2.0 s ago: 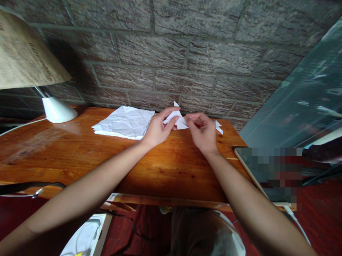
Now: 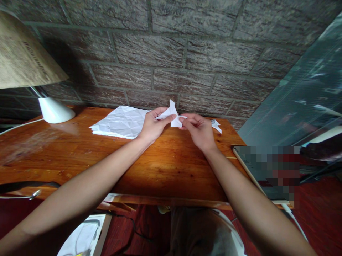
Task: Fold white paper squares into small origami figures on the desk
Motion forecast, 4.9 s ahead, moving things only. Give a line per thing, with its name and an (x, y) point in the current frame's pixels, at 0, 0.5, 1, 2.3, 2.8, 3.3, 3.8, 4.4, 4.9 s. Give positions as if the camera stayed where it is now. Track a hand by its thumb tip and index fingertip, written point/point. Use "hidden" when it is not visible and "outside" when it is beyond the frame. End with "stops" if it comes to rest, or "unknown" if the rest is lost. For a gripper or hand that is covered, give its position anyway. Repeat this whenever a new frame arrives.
right hand: (180, 118)/(179, 116) (178, 120)/(180, 118) (180, 118)/(182, 119) (182, 117)/(180, 117) (182, 116)/(180, 117) (179, 119)/(179, 120) (179, 119)/(180, 123) (179, 119)/(179, 121) (182, 117)/(181, 124)

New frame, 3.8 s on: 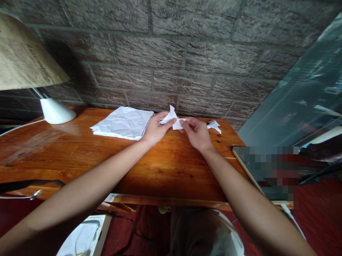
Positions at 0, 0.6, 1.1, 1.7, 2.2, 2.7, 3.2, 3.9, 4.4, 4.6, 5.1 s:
right hand: (179, 120)/(179, 124) (179, 120)/(178, 122) (182, 118)/(181, 125) (179, 119)/(180, 123) (177, 124)/(178, 123) (177, 126)/(179, 123) (176, 125)/(180, 125) (176, 126)/(179, 123) (176, 126)/(179, 124) (176, 126)/(180, 124) (176, 122)/(178, 125)

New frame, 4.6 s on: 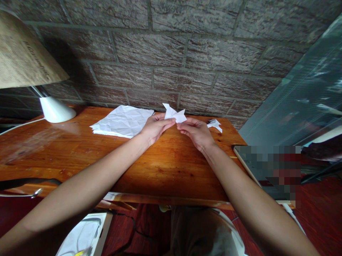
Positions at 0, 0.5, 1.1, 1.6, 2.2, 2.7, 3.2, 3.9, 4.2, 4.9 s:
right hand: (177, 125)/(180, 122) (176, 121)/(179, 123) (174, 124)/(175, 123) stops

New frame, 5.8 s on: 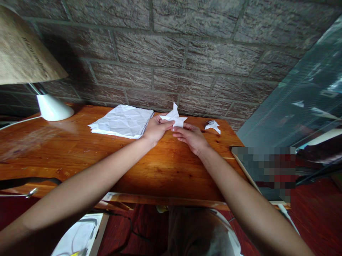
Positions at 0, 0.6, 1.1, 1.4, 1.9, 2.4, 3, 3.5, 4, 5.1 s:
white origami figure: (175, 117) (176, 118) (178, 121) (180, 121) (181, 120) (182, 121) stops
left hand: (178, 121)/(172, 117) (178, 122)/(174, 115) (180, 122)/(175, 115) (180, 123)/(176, 116) (178, 123)/(176, 115) (178, 124)/(176, 116) (178, 124)/(176, 117) (180, 124)/(176, 118) (184, 129)/(182, 118) (181, 125)/(180, 120)
right hand: (173, 128)/(174, 125) (176, 122)/(178, 122) (177, 121)/(177, 123) (177, 121)/(179, 122) (178, 122)/(179, 122) (178, 122)/(181, 124) (179, 122)/(180, 124) (179, 122)/(181, 125) (181, 121)/(183, 125) (179, 122)/(180, 123)

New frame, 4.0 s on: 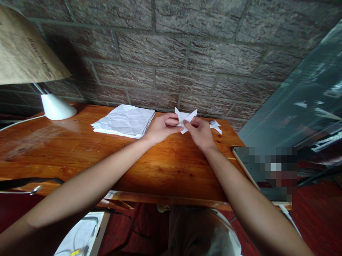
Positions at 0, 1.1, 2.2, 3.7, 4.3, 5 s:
white origami figure: (185, 120) (185, 119) (186, 120) (187, 120) (187, 113) (187, 113)
left hand: (185, 129)/(183, 118) (182, 125)/(181, 120) (183, 126)/(182, 121) (183, 125)/(183, 120) (180, 121)/(180, 117) (182, 120)/(182, 119)
right hand: (182, 121)/(184, 125) (181, 122)/(181, 122) (181, 122)/(183, 125) (182, 121)/(181, 122) (185, 123)/(184, 120) (186, 128)/(181, 123)

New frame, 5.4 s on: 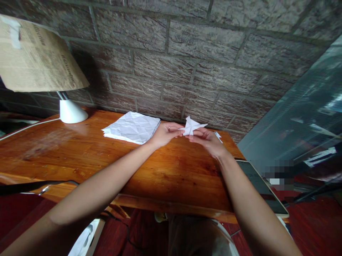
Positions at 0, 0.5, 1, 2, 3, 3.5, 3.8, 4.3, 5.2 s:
white origami figure: (192, 127) (208, 134) (214, 136) (224, 138) (224, 138) (224, 138) (224, 138) (224, 138) hidden
white paper square: (133, 127) (133, 127) (133, 127) (133, 127) (133, 127) (133, 127) (132, 127) (135, 124) (199, 132)
left hand: (187, 133)/(185, 131) (186, 136)/(187, 137) (187, 140)/(188, 140) (187, 142)/(189, 143) (149, 136)/(145, 136) (146, 136)/(144, 137) (148, 139)/(145, 137) (141, 130)/(144, 129) (179, 122)/(175, 117)
right hand: (190, 138)/(187, 128) (209, 134)/(206, 134) unknown

